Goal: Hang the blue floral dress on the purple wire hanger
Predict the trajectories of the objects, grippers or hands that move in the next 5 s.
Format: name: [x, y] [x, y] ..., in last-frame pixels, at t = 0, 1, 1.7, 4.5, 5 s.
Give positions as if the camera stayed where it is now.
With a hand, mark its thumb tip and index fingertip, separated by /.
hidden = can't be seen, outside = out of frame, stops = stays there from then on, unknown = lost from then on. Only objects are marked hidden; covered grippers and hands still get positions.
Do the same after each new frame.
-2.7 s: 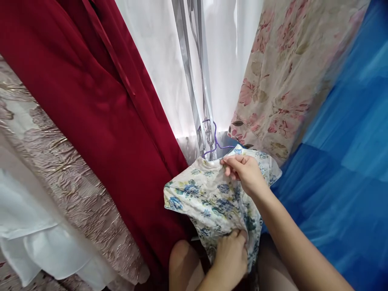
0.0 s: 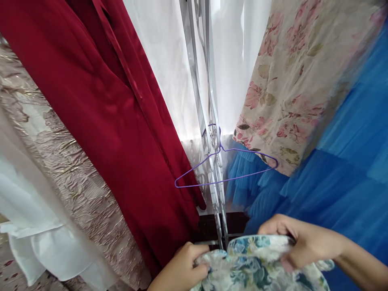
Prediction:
blue floral dress: [258, 267] [212, 222] [216, 220] hidden [198, 230]
purple wire hanger: [222, 160] [222, 160] [222, 160] hidden [209, 158]
left hand: [206, 270]/[209, 272] [165, 180]/[167, 184] [173, 169]/[177, 168] unknown
right hand: [292, 283]/[270, 263] [240, 195]/[231, 183] [241, 198]/[231, 193] unknown

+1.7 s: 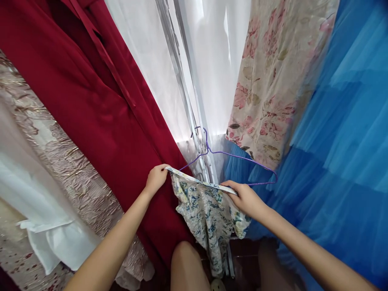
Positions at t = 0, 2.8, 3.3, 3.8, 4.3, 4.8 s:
blue floral dress: [206, 214] hidden [192, 224] [199, 226] [204, 215] [197, 205]
purple wire hanger: [213, 160] hidden [195, 158] stops

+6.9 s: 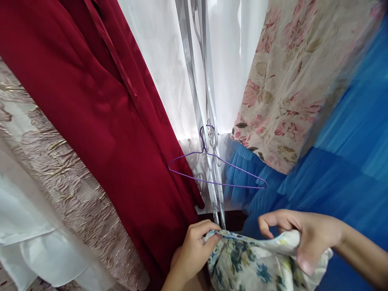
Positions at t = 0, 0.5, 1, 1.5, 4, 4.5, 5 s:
blue floral dress: [261, 263] [245, 235] [218, 225] [227, 220] hidden [218, 220] [229, 220]
purple wire hanger: [210, 163] [210, 163] [204, 163] [207, 157] [221, 158] stops
left hand: [220, 237]/[222, 241] [227, 238]/[223, 231] [171, 212]/[169, 217] [179, 164]/[180, 157] unknown
right hand: [293, 253]/[274, 233] [242, 156]/[241, 161] [230, 165]/[230, 170] [236, 172]/[233, 169] unknown

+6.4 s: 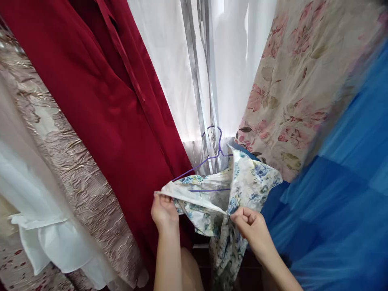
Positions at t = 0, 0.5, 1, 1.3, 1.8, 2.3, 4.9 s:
blue floral dress: [233, 202] [249, 210] [253, 224] [247, 262] [250, 251] [210, 233] hidden
left hand: [159, 191]/[162, 191] [235, 213]/[238, 217] [270, 260]/[268, 247] [239, 274]/[238, 260] [210, 255]/[210, 258] [153, 209]/[167, 205] unknown
right hand: [232, 214]/[241, 224] [253, 215]/[251, 208] [247, 235]/[247, 239] [252, 271]/[250, 260] [241, 234]/[240, 238] [245, 188]/[236, 186] unknown

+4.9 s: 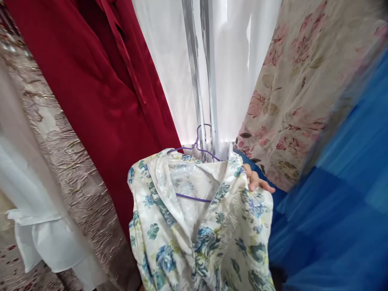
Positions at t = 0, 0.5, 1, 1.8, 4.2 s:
blue floral dress: hidden [196, 238] [193, 243] [204, 229] [264, 268]

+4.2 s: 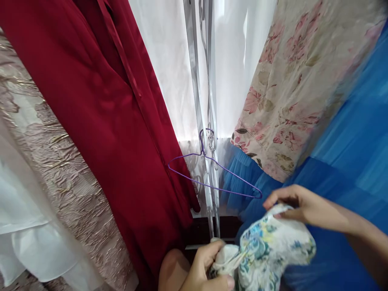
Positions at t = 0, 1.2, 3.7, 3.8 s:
blue floral dress: [267, 251] [219, 212] [215, 233] [220, 236]
purple wire hanger: [207, 167] [203, 157] [218, 159] [218, 159]
left hand: [230, 278]/[226, 247] [178, 165]/[181, 153] [183, 250]/[177, 242] [197, 252]/[191, 247]
right hand: [279, 217]/[269, 210] [232, 177]/[229, 170] [220, 245]/[225, 258] [221, 249]/[226, 264]

